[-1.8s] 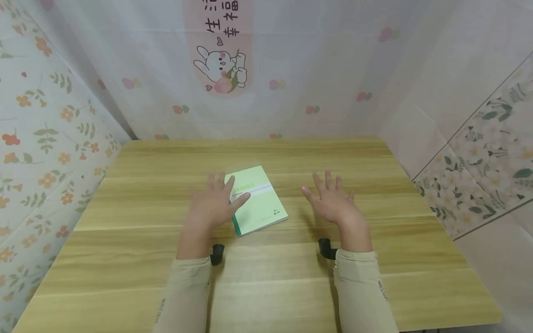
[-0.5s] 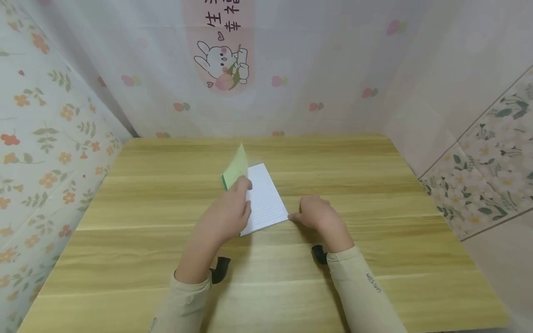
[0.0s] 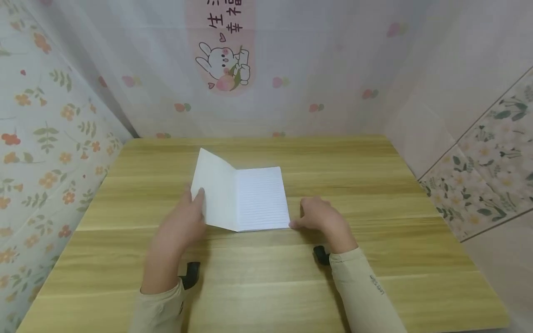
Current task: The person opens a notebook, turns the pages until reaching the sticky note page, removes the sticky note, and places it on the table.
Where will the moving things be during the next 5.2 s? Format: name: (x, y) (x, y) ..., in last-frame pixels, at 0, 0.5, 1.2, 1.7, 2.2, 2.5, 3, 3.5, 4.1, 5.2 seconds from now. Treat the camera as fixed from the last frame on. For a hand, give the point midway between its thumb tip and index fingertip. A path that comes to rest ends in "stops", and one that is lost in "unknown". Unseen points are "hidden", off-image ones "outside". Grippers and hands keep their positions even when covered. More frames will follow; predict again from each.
left hand: (203, 200) (242, 209) unknown

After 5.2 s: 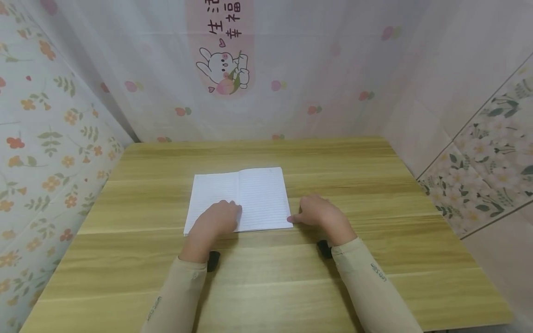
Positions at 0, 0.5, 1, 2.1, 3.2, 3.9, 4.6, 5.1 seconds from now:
left hand: (235, 218) (235, 217) (241, 222) (252, 229) unknown

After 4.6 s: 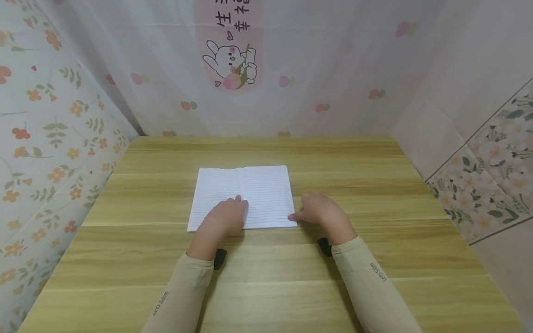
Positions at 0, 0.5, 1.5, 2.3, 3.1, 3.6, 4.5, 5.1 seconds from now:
left hand: (244, 211) (248, 206) (258, 210) (259, 213) (258, 212) (258, 211) (247, 195) (240, 200)

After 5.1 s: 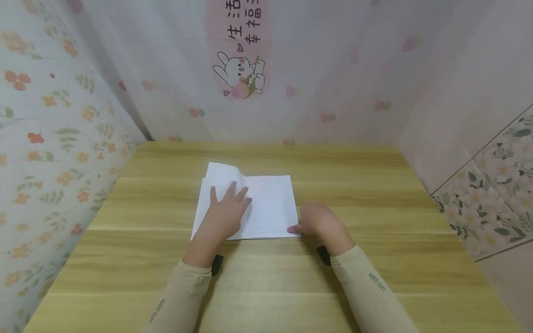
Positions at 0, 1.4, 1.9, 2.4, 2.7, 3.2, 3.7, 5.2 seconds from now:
left hand: (245, 208) (266, 227) (267, 226) (260, 195) (248, 211) (245, 221) stops
right hand: (301, 231) (302, 220) (299, 218) (303, 221) (304, 224) (307, 226) (307, 223) (262, 199)

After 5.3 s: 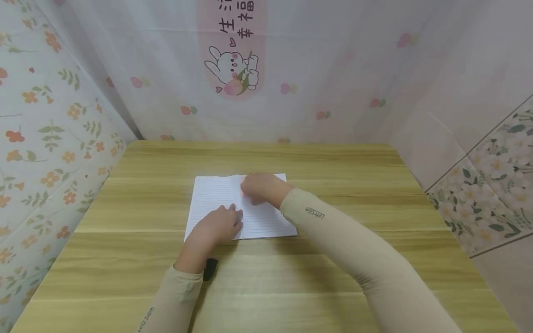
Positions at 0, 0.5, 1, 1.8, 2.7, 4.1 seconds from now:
pink sticky note: (246, 188) (247, 183) (245, 182) (246, 180) (295, 161) (310, 189)
right hand: (255, 197) (255, 199) (252, 195) (250, 188) (303, 166) (311, 187)

